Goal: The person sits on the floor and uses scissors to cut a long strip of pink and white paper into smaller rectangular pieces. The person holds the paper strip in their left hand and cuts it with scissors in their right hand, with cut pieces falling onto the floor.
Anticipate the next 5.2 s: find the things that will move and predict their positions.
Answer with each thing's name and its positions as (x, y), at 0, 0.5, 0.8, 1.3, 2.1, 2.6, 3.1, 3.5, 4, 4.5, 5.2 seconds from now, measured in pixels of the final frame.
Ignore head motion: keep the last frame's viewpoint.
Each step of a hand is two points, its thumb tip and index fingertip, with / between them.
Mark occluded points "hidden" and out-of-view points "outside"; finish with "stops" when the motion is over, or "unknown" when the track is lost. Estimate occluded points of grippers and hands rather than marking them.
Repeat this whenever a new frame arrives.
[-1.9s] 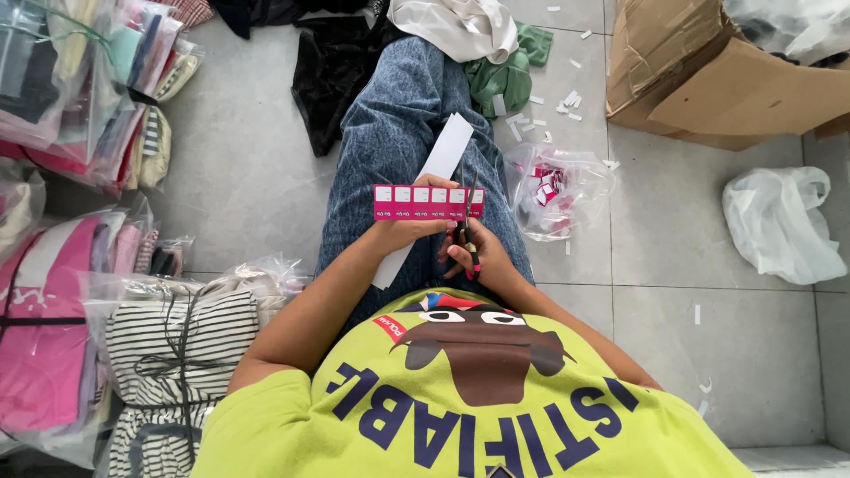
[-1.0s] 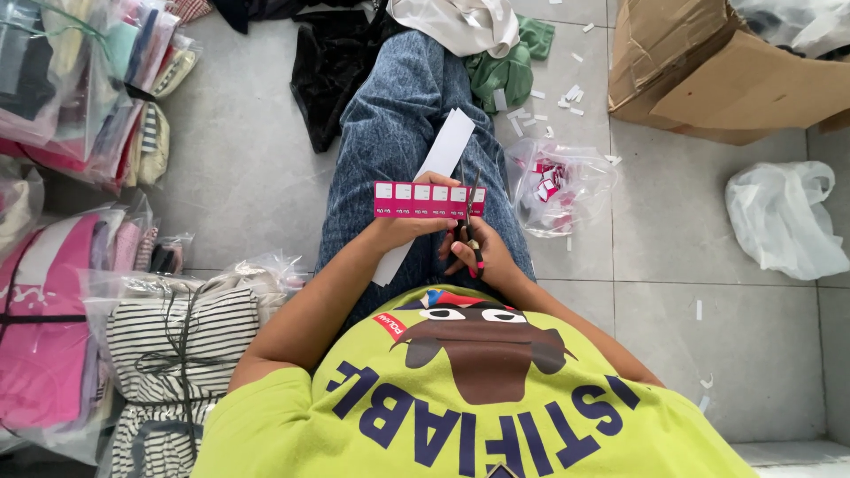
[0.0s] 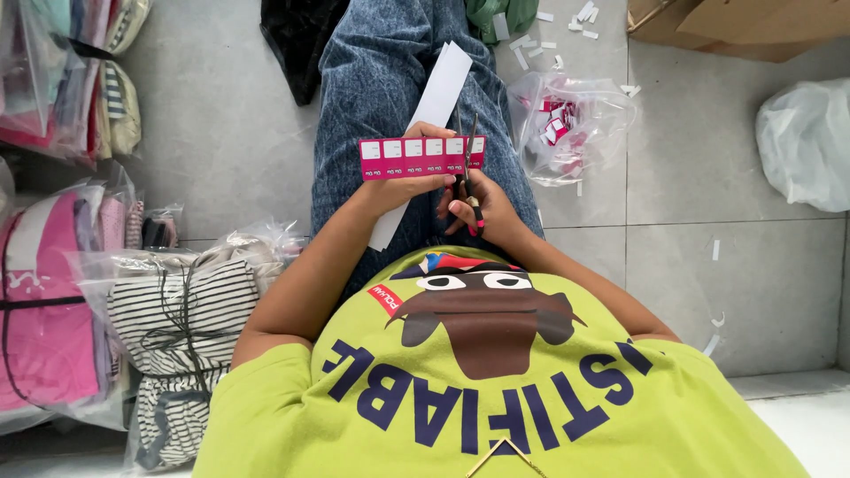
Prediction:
pink and white label strip: (421, 157) (421, 157) (423, 158) (423, 159) (417, 162) (417, 162) (417, 163) (416, 163) (417, 163) (415, 156) (403, 143)
left hand: (453, 179)/(449, 133) (454, 178)/(450, 133) (455, 185)/(455, 141) (456, 186)/(455, 140) (456, 187)/(456, 140) (458, 189)/(463, 141) (457, 190)/(463, 141) (460, 190)/(466, 141) (462, 191)/(467, 142) (454, 184)/(453, 138) (438, 174)/(441, 135)

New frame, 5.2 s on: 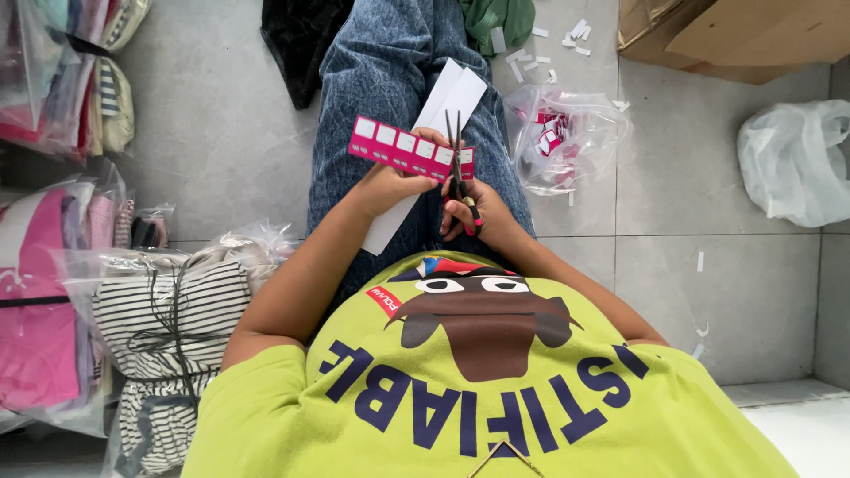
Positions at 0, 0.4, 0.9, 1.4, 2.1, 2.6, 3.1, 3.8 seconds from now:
pink and white label strip: (402, 150) (395, 144) (392, 142) (393, 141) (394, 139) (395, 138) (378, 139) (396, 137)
black and pink scissors: (456, 178) (453, 177) (452, 180) (452, 180) (452, 178) (454, 180) (477, 172) (461, 169)
small pink and white label piece: (466, 162) (462, 162) (459, 165) (461, 164) (456, 166) hidden hidden (423, 187)
left hand: (437, 181)/(440, 143) (431, 179)/(437, 142) (420, 165)/(432, 137) (418, 165)/(430, 139) (412, 158)/(423, 122) (423, 162)/(431, 132) (383, 143)/(400, 140) (429, 166)/(422, 150)
right hand: (448, 201)/(447, 188) (448, 197)/(446, 192) (448, 197)/(444, 198) (449, 199)/(444, 196) (450, 209)/(438, 178) (458, 205)/(443, 191) (451, 205)/(455, 169) (434, 206)/(444, 174)

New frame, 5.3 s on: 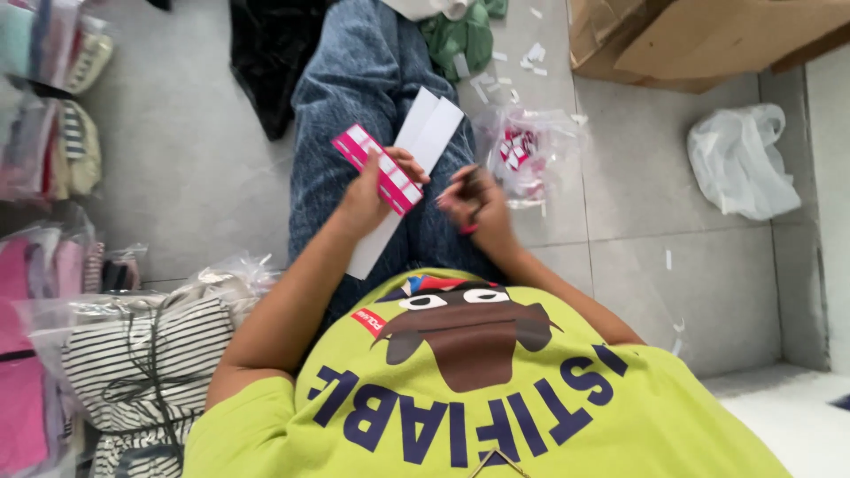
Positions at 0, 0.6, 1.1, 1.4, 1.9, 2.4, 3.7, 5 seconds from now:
pink and white label strip: (379, 169) (402, 161) (395, 166) (399, 168) (397, 161) stops
black and pink scissors: (473, 199) (462, 156) (468, 148) (467, 148) (468, 147) (465, 147) stops
left hand: (366, 147)/(404, 156) (430, 197)/(433, 166) (422, 183)/(409, 146) (422, 184)/(409, 146) (420, 181)/(406, 141) (416, 176)/(404, 137) (416, 176)/(408, 137) (419, 181)/(410, 135)
right hand: (441, 204)/(458, 178) (433, 177)/(441, 159) (443, 163)/(446, 149) (439, 167)/(443, 150) stops

